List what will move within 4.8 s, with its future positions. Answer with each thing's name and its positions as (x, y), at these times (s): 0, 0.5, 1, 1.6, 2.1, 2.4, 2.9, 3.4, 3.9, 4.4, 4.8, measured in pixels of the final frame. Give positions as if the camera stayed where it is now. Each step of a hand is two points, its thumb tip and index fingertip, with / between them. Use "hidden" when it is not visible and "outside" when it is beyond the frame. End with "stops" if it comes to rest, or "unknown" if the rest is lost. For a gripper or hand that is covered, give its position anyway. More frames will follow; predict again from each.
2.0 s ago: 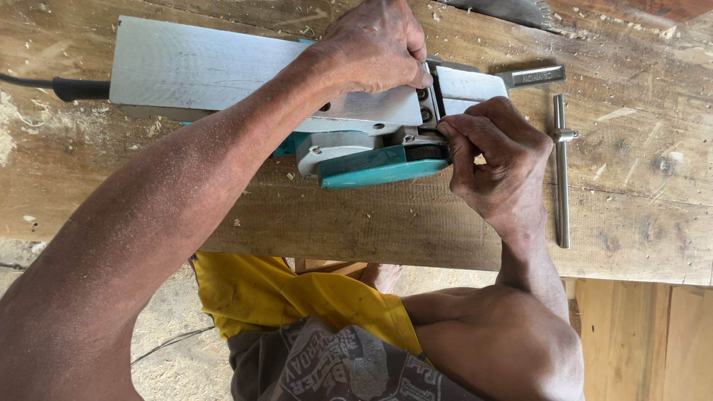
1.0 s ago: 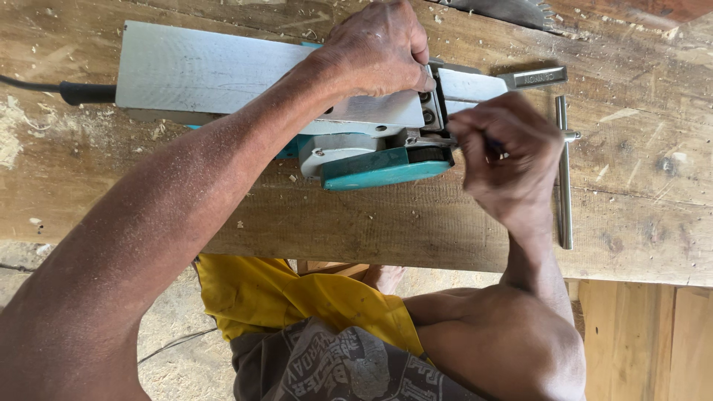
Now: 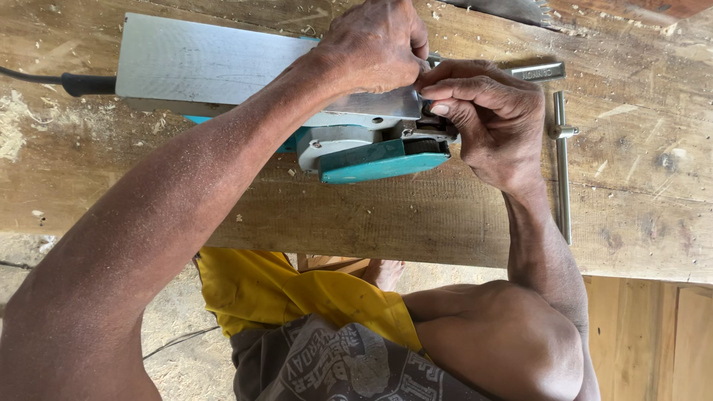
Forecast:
teal and silver electric planer: (330, 107) (327, 104) (319, 79) (321, 55) (304, 56) (291, 74) (317, 77) (297, 76) (295, 74) (290, 83) (311, 60)
left hand: (408, 71)/(415, 61) (406, 70)/(410, 67) (407, 49)/(419, 52) (416, 41)/(424, 40) (392, 50)/(405, 25) (404, 2)/outside (388, 63)/(390, 44) (379, 68)/(383, 69) (382, 64)/(386, 65) (373, 70)/(379, 72) (377, 69)/(412, 33)
right hand: (433, 104)/(429, 94) (434, 87)/(423, 81) (429, 77)/(435, 75) (442, 46)/(428, 25) (396, 28)/(428, 46) outside (386, 135)/(390, 131) (406, 56)/(406, 45) (398, 67)/(391, 43) (377, 64)/(396, 68) (403, 43)/(408, 50)

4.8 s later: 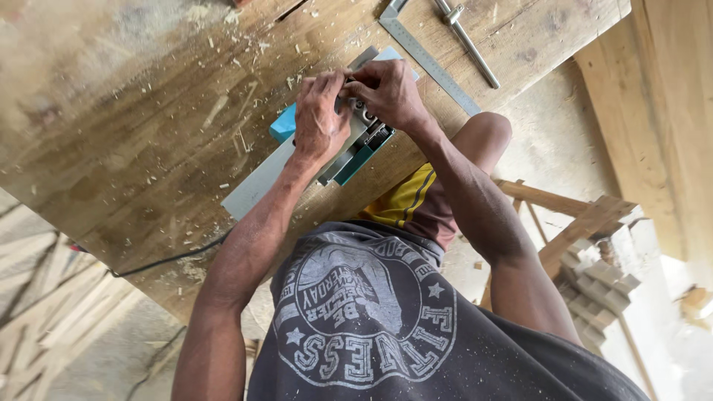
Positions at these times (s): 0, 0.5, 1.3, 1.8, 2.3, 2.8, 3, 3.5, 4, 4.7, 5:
teal and silver electric planer: (321, 143) (332, 138) (323, 121) stops
metal T-handle socket wrench: (465, 36) (498, 39) (517, 173) (523, 186) (507, 187) (449, 183) (432, 156) (442, 146) (436, 146) stops
left hand: (344, 106)/(345, 76) (369, 90)/(373, 74) (433, 148)/(437, 129) (445, 156)/(460, 140) (437, 159)/(443, 150) (421, 147)/(430, 139) (399, 146)/(411, 139) (391, 145)/(400, 111) (385, 153)/(390, 125) (403, 136)/(409, 126) (409, 133)/(413, 134)
right hand: (346, 85)/(348, 82) (456, 23)/outside (463, 129)/(440, 132) (471, 142)/(443, 141) (463, 151)/(440, 147) (434, 139)/(430, 144) (417, 137)/(419, 137) (423, 126)/(425, 128) (410, 124)/(414, 129) (417, 127)/(417, 128) (410, 132)/(416, 133)

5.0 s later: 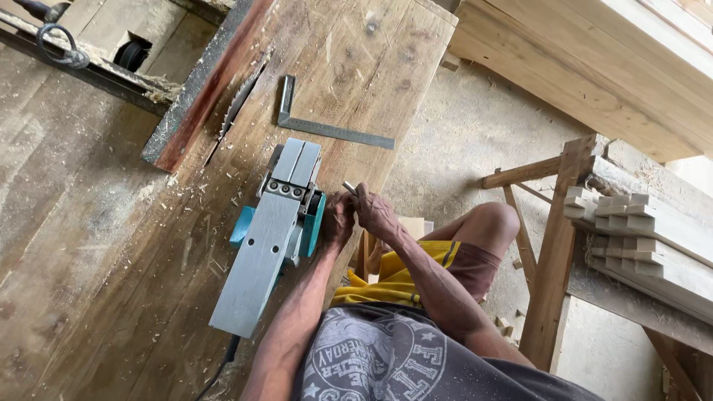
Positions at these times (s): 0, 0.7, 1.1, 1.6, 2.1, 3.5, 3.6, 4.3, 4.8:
metal T-handle socket wrench: (365, 204) (357, 199) (365, 179) (287, 185) (274, 176) (305, 180) (304, 181) (309, 184) (307, 187)
left hand: (352, 198)/(356, 197) (348, 192)/(348, 192) (325, 213)/(326, 204) (251, 187)/(243, 192) (252, 193)/(252, 191) (251, 197)/(258, 185) (254, 194)/(257, 179) (255, 188)/(262, 166) (256, 189)/(265, 179)
right hand: (356, 195)/(362, 192) (349, 192)/(354, 190) (349, 164)/(348, 165) (263, 196)/(269, 191) (277, 199)/(267, 198) (323, 174)/(333, 174) (321, 173)/(329, 172) (337, 185)/(336, 191) (335, 191)/(332, 189)

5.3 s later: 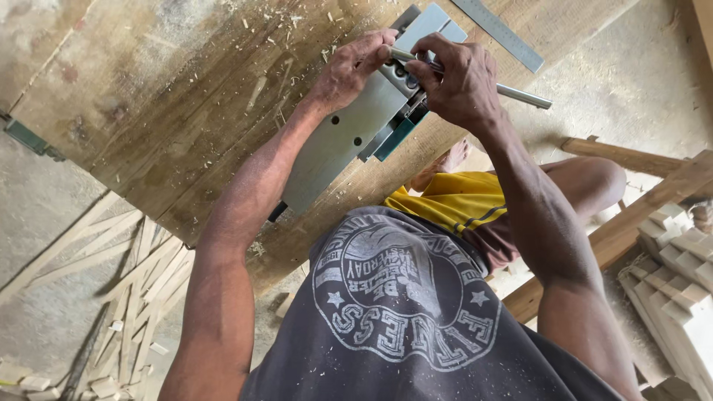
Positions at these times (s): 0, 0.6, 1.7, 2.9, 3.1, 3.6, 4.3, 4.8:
teal and silver electric planer: (362, 114) (361, 118) (362, 129) (370, 126) (370, 123) (362, 124) (364, 124) (358, 129)
metal T-handle socket wrench: (462, 77) (424, 42) (430, 69) (410, 77) (418, 65) (426, 59) (436, 70) (414, 93)
left hand: (382, 52)/(392, 44) (374, 69)/(378, 56) (370, 48)/(391, 42) (386, 33)/(399, 32) (394, 52)/(405, 45) (372, 71)/(379, 59) (384, 77)/(390, 52) (382, 44)/(384, 45)
right hand: (407, 63)/(415, 53) (383, 53)/(390, 45) (468, 83)/(458, 76) (418, 123)/(414, 123) (398, 66)/(404, 51) (399, 64)/(397, 55) (405, 71)/(410, 61) (391, 70)/(400, 79)

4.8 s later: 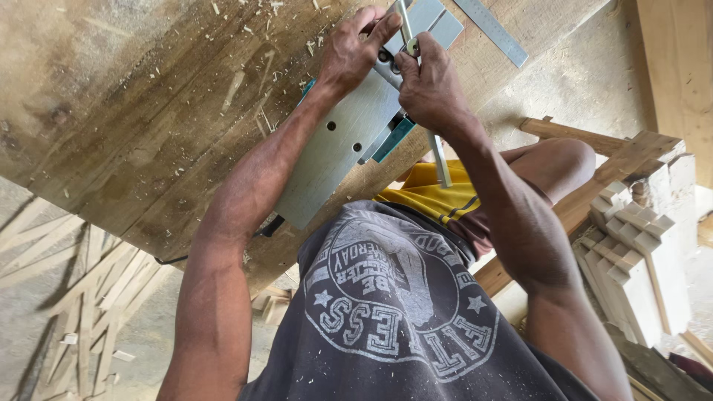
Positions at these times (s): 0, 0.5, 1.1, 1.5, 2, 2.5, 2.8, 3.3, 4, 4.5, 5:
teal and silver electric planer: (359, 117) (369, 115) (372, 119) (365, 118) (372, 118) (367, 115) (370, 102) (369, 117) stops
metal T-handle socket wrench: (422, 80) (438, 49) (435, 46) (435, 44) (443, 41) (441, 38) (439, 23) (436, 43) (437, 52) (465, 38) (466, 50)
left hand: (391, 25)/(388, 24) (385, 54)/(390, 26) (380, 56)/(392, 40) (381, 59)/(386, 25) (387, 22)/(403, 15) (378, 26)/(388, 30) (374, 45)/(383, 21) (376, 43)/(386, 36) (379, 20)/(383, 26) (398, 55)/(388, 26) (385, 51)/(387, 31)
right hand: (399, 54)/(407, 64) (424, 55)/(425, 47) (410, 56)/(399, 42) (406, 59)/(387, 30) (472, 58)/(490, 60) (458, 106)/(486, 65) (455, 91)/(484, 53) (468, 53)/(490, 70) (458, 69)/(474, 59) (429, 42)/(435, 36) (423, 63)/(433, 56)

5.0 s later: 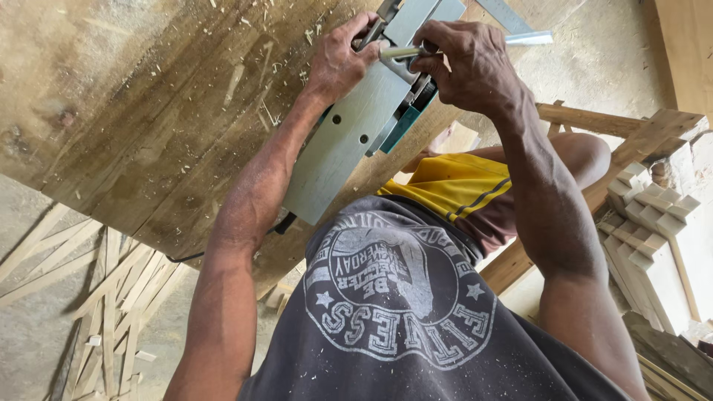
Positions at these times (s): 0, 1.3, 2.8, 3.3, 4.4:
metal T-handle socket wrench: (457, 46) (455, 75) (449, 72) (438, 45) (427, 52)
left hand: (376, 49)/(377, 28) (399, 50)/(393, 0) (400, 62)/(396, 24) (376, 49)/(390, 31) (374, 40)/(391, 31)
right hand: (414, 61)/(423, 54) (487, 101)/(491, 121) (421, 69)/(434, 60) (399, 52)/(412, 43) (445, 61)/(447, 71)

